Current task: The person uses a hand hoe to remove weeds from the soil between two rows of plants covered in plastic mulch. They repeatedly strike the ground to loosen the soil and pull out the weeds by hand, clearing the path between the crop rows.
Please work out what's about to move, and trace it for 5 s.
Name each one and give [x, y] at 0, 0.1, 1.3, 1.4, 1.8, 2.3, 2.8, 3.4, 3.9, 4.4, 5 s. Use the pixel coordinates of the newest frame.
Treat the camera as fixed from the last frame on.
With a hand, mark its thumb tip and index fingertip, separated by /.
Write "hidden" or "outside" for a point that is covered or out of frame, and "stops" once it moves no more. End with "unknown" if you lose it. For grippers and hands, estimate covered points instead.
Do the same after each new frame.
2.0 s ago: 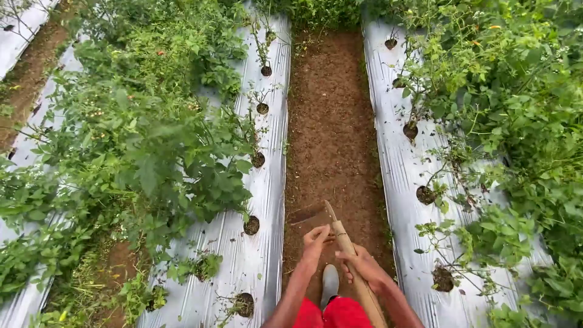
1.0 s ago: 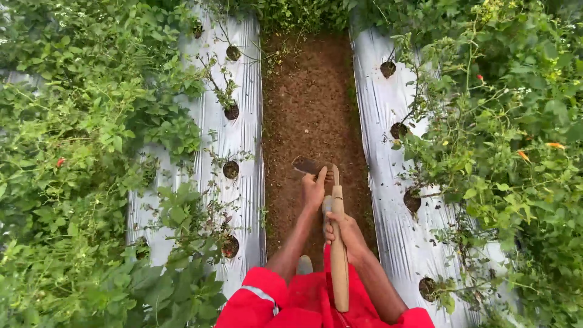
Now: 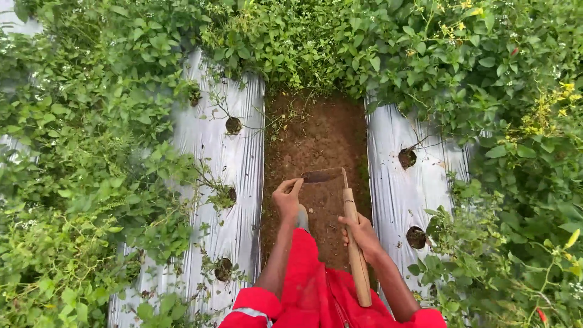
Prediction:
hand hoe with wooden handle: [350, 208] [349, 184] [317, 139] [315, 139] [298, 119] [329, 109] [312, 116] [319, 105] [321, 106] [328, 105] [315, 111]
bunch of long grass stalks: hidden hidden [273, 107] [272, 112] [275, 123] [285, 114] [286, 107] stops
left hand: [303, 180]/[300, 180] [293, 162]/[292, 163] [283, 115]/[281, 115] [279, 118]/[278, 115] [286, 125]/[277, 120] [293, 118]/[291, 119] [300, 128]/[305, 123] [291, 121]/[291, 119] [301, 118]/[301, 118] [307, 110]/[307, 108] [315, 96]/[315, 99]
right hand: [338, 220]/[340, 217] [337, 195]/[340, 195] [313, 137]/[320, 146] [313, 136]/[318, 143] [297, 119]/[300, 124] [328, 106]/[326, 111] [310, 116]/[310, 122] [316, 105]/[316, 109] [317, 107]/[319, 111] [324, 105]/[323, 108] [312, 109]/[310, 113]

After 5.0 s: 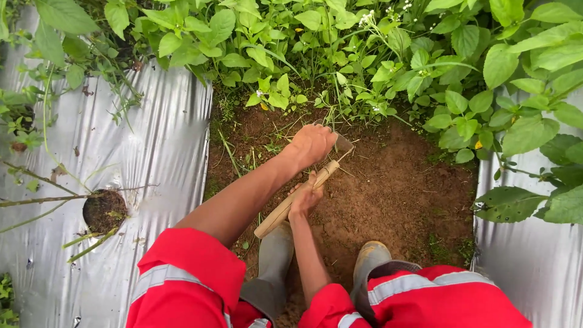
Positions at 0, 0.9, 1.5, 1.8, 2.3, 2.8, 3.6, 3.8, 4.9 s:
hand hoe with wooden handle: [323, 175] [344, 172] [312, 151] [324, 143] [319, 147] [375, 186] [378, 164] [374, 161] [381, 160]
left hand: [327, 141]/[325, 147] [304, 140]/[316, 135] [286, 127]/[282, 132] [279, 118]/[280, 124] [287, 163]/[289, 168] [337, 173]/[347, 156] [365, 130]/[387, 123] [354, 129]/[380, 119] [345, 122]/[344, 124]
right hand: [314, 172]/[310, 176] [333, 168]/[333, 172] [299, 154]/[302, 158] [307, 148]/[312, 149] [305, 151]/[309, 155] [364, 181]/[362, 184] [365, 161]/[359, 168] [361, 155]/[357, 162] [373, 150]/[368, 154]

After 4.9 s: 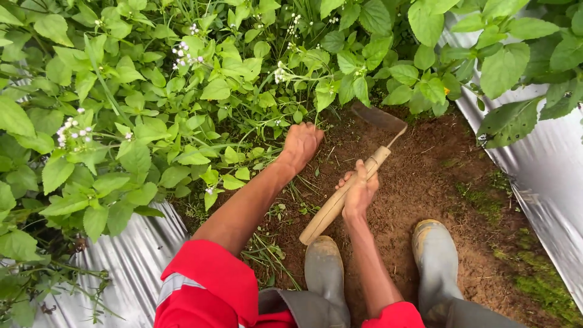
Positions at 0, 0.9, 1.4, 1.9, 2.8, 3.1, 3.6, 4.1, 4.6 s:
hand hoe with wooden handle: [373, 163] [372, 168] [349, 157] [353, 156] [366, 156] [379, 159] [359, 153] [374, 160] [365, 156]
left hand: [310, 143]/[311, 145] [301, 137]/[298, 139] [304, 144]/[308, 149] [316, 147]/[331, 129] [306, 160]/[317, 148] [319, 161]/[321, 146] [318, 160]/[319, 148] [316, 156]/[316, 144] [316, 148]/[311, 144]
right hand: [359, 160]/[356, 165] [356, 164]/[354, 169] [343, 158]/[340, 162] [340, 165]/[340, 169] [352, 157]/[351, 162] [361, 155]/[359, 160] [348, 160]/[347, 165] [355, 161]/[353, 165] [354, 161]/[353, 168]

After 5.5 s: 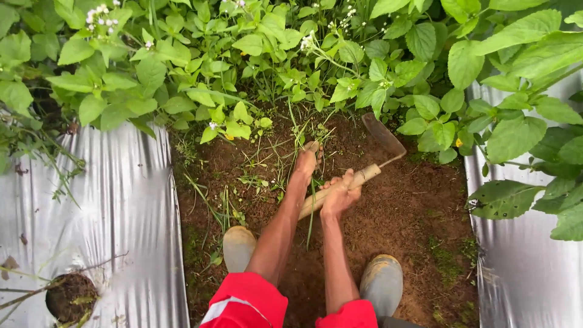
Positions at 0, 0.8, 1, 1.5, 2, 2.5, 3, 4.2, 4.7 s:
hand hoe with wooden handle: [361, 178] [336, 165] [352, 170] [335, 169] [339, 174] [341, 175] [339, 177] [328, 158] [334, 158]
left hand: [313, 143]/[321, 150] [315, 137]/[318, 146] [315, 132]/[316, 142] [314, 136]/[318, 145] [310, 139]/[314, 150] [307, 142]/[312, 152] [304, 141]/[307, 144] [298, 135]/[300, 131] [299, 134]/[300, 134]
right hand: [347, 168]/[341, 175] [333, 162]/[328, 172] [342, 161]/[333, 169] [326, 167]/[321, 175] [327, 166]/[320, 173] [329, 168]/[324, 178] [323, 171]/[317, 178] [315, 155]/[312, 163] [322, 156]/[319, 163]

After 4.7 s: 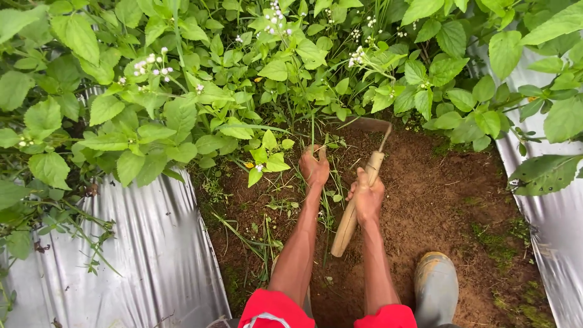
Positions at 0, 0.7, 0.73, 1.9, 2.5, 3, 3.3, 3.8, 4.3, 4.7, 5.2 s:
hand hoe with wooden handle: [372, 168] [345, 187] [341, 190] [316, 209] [378, 182] [376, 182] [375, 186] [370, 193] [367, 191] [388, 174] [349, 187]
left hand: [322, 150]/[321, 150] [303, 159]/[298, 160] [303, 159]/[295, 159] [301, 185]/[287, 185] [324, 164]/[317, 156] [315, 172]/[315, 171] [286, 183]/[286, 180] [340, 211]/[343, 187] [286, 214]/[282, 206] [314, 194]/[307, 183] [347, 179]/[351, 166]
right hand: [359, 168]/[356, 175] [338, 184]/[332, 193] [335, 187]/[330, 196] [311, 207]/[308, 217] [365, 181]/[361, 188] [362, 179]/[358, 187] [368, 183]/[361, 193] [363, 188]/[357, 199] [361, 181]/[354, 191] [382, 166]/[372, 178] [351, 190]/[343, 198]

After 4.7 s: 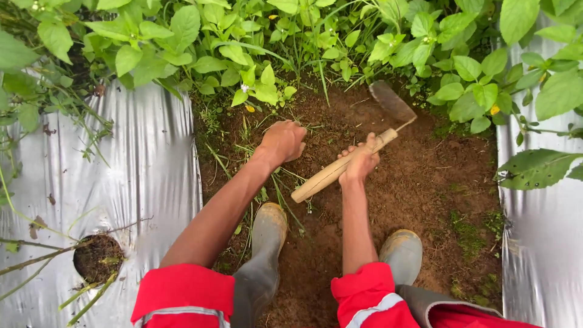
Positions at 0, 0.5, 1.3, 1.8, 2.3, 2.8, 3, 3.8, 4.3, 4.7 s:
hand hoe with wooden handle: [376, 145] [341, 156] [446, 184] [454, 171] [459, 163] [483, 150] [501, 147] [467, 155] [453, 153] [456, 151]
leafy weed with long branching stem: hidden hidden [423, 43] [371, 71] [361, 87] [332, 117] [332, 117] hidden hidden hidden
left hand: [302, 152]/[299, 142] [336, 143]/[344, 132] [465, 109]/[479, 96] [437, 108]/[440, 105] [454, 119]/[447, 108] [483, 104]/[455, 107] [466, 110]/[456, 101] [459, 105]/[447, 102] [442, 108]/[448, 94] [433, 114]/[438, 105]
right hand: [372, 136]/[360, 146] [342, 159]/[332, 166] [433, 177]/[429, 180] [440, 161]/[435, 169] [445, 160]/[443, 165] [465, 151]/[467, 152] [481, 149]/[482, 151] [451, 151]/[451, 156] [442, 148]/[443, 152] [443, 145]/[446, 148]

